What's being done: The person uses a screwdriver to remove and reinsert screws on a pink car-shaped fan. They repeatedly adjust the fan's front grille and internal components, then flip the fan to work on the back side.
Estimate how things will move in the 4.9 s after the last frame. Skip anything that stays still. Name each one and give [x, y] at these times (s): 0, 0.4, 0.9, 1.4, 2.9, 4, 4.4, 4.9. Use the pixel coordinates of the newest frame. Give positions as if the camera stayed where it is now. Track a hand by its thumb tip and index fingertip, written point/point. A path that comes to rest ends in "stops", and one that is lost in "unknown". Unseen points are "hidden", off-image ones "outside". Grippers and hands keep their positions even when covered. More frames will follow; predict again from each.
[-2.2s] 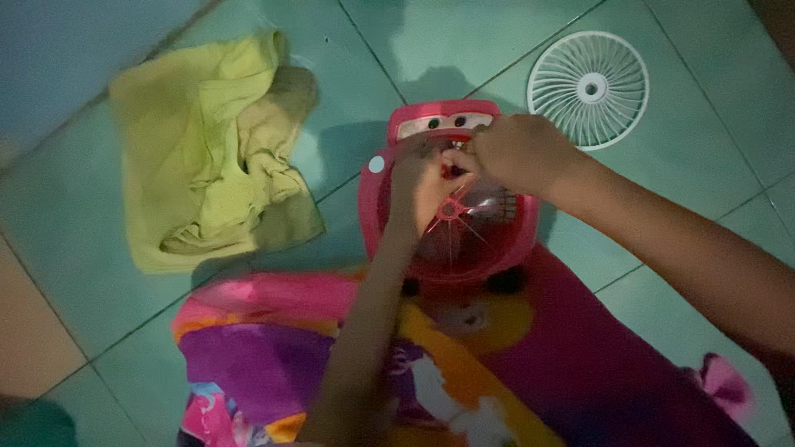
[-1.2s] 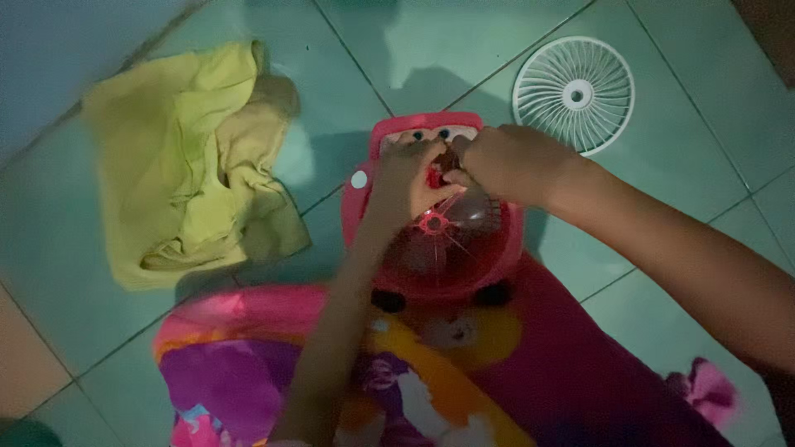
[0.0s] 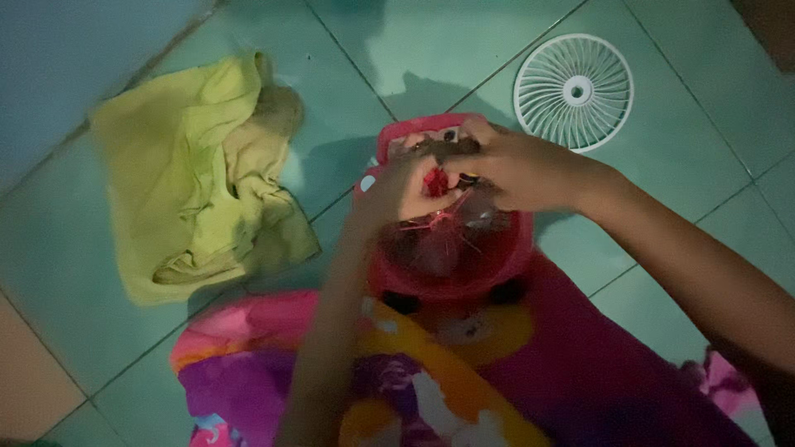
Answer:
black and orange screwdriver: [466, 180] [462, 162] [468, 178] [457, 166] [467, 165] [472, 172] [476, 165] [487, 162]
left hand: [460, 198]/[450, 179] [464, 191]/[460, 154] [464, 200]/[454, 172] [466, 191]/[455, 126] [473, 183]/[466, 144] [478, 191]/[471, 145] [494, 182]/[473, 137] [454, 169]/[452, 137]
right hand: [488, 197]/[450, 177] [448, 173]/[475, 134] [471, 201]/[460, 179] [453, 189]/[456, 144] [485, 186]/[469, 152] [466, 205]/[474, 141] [461, 178]/[483, 148] [506, 171]/[500, 140]

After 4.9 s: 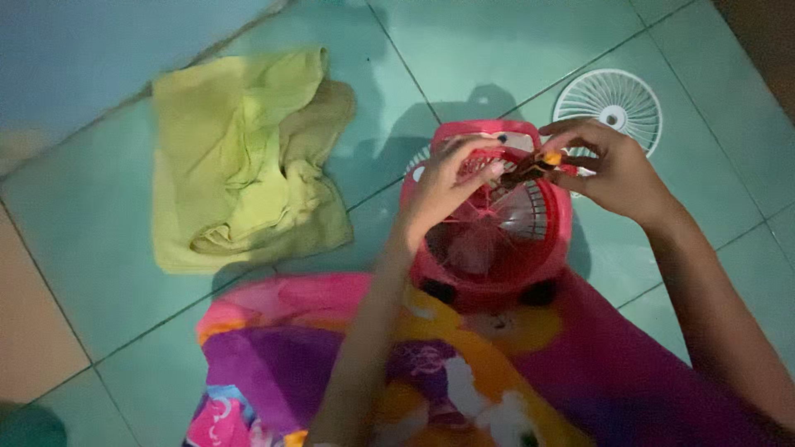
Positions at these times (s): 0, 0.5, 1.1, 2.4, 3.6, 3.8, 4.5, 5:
black and orange screwdriver: [530, 168] [531, 167] [521, 173] [528, 168] [422, 133] [427, 131] stops
left hand: [497, 172]/[497, 142] [536, 185]/[536, 150] [509, 208]/[516, 144] [511, 193]/[511, 160] [432, 142]/[430, 127] [437, 140]/[434, 125] stops
right hand: [548, 178]/[546, 149] [551, 176]/[539, 178] [514, 187]/[531, 156] [512, 179]/[523, 144] [500, 206]/[487, 204] [496, 208]/[476, 204] [494, 208]/[485, 208] [493, 209]/[478, 208]

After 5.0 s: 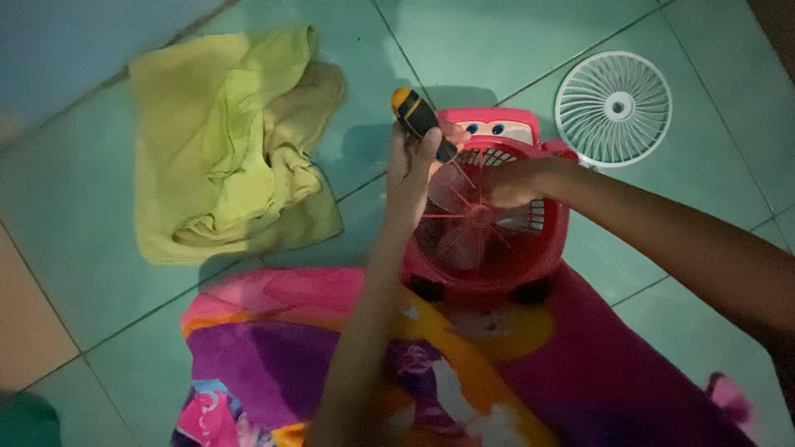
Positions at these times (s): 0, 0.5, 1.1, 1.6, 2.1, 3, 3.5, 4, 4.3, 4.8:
pink car-shaped fan: [482, 206] [482, 208] [481, 204] [485, 206] [480, 204] [483, 176] [475, 171] [471, 170] stops
black and orange screwdriver: [425, 125] [423, 126] [400, 139] [411, 144] [417, 139] [410, 173] [402, 160] [400, 150] [410, 146] [404, 144]
left hand: [430, 135]/[431, 119] [433, 131]/[431, 120] [401, 147]/[406, 136] [429, 161]/[404, 144] [449, 168]/[419, 153] [448, 187]/[409, 157] [433, 170]/[403, 147] [431, 165]/[400, 142] [434, 155]/[409, 137] [435, 154]/[404, 138]
right hand: [488, 201]/[473, 199] [496, 205]/[494, 207] [484, 201]/[485, 200] [497, 194]/[490, 196] [501, 200]/[499, 199] [492, 182]/[485, 164] [482, 177]/[470, 155] [490, 171]/[486, 154] [489, 169]/[490, 165] [482, 169]/[468, 152]

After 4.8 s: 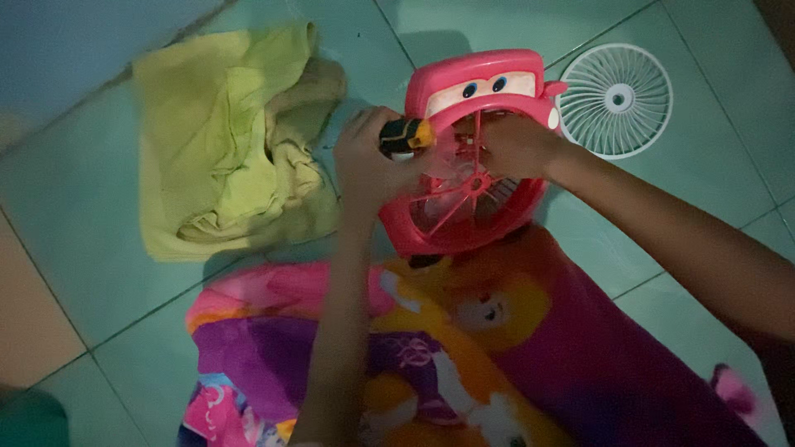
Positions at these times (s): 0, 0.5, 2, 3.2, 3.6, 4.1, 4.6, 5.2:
black and orange screwdriver: [401, 137] [399, 141] [403, 140] [399, 108] [388, 105] [383, 113] [346, 119] [344, 149]
small silver screw: hidden hidden hidden [631, 131] [604, 152] [596, 154] [586, 153] hidden
left hand: [432, 146]/[401, 130] [425, 151]/[397, 135] [427, 151]/[400, 131] [429, 124]/[408, 109] [422, 121]/[391, 119] [421, 122]/[390, 125] [369, 110]/[346, 107] [361, 147]/[349, 141]
right hand: [482, 162]/[468, 145] [481, 171]/[483, 162] [473, 180]/[470, 169] [640, 140]/[636, 125] [612, 159]/[606, 151] [600, 160]/[593, 152] [589, 161]/[585, 152] [586, 160]/[589, 148]

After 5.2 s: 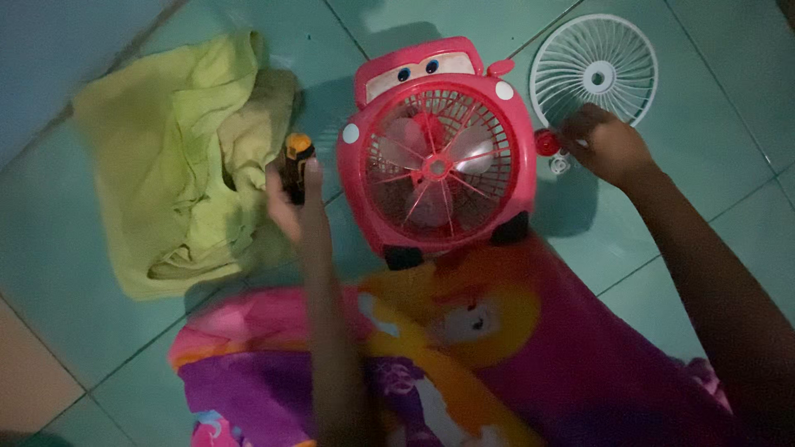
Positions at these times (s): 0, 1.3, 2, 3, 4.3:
pink car-shaped fan: [436, 154] [436, 154] [436, 154] [436, 154] [456, 156]
black and orange screwdriver: [296, 168] [397, 159] [419, 151] [547, 182] [449, 175]
left hand: [313, 164]/[303, 157] [415, 165]/[402, 132] [429, 160]/[422, 137] [537, 202]/[521, 181] [396, 150]/[362, 130]
right hand: [567, 146]/[570, 133] [565, 140]/[561, 125] [589, 133]/[589, 122] [532, 203]/[537, 152] [436, 180]/[449, 156]

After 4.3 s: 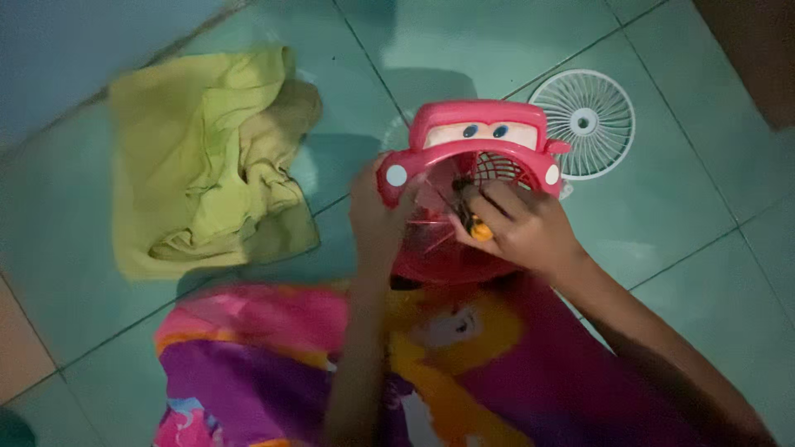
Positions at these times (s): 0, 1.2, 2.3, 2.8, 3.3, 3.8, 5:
black and orange screwdriver: [472, 214] [484, 165] [479, 159] [484, 160] [482, 161] [468, 147] [440, 138]
left hand: [420, 183]/[387, 160] [433, 177]/[393, 157] [429, 171]/[391, 151] [429, 170]/[388, 154] [429, 169]/[391, 150] [414, 162]/[384, 149] [407, 163]/[388, 154]
right hand: [458, 217]/[475, 197] [466, 163]/[487, 148] [458, 158]/[480, 149] [464, 155]/[486, 150] [463, 159]/[485, 150] [445, 163]/[467, 140] [426, 154]/[439, 102]

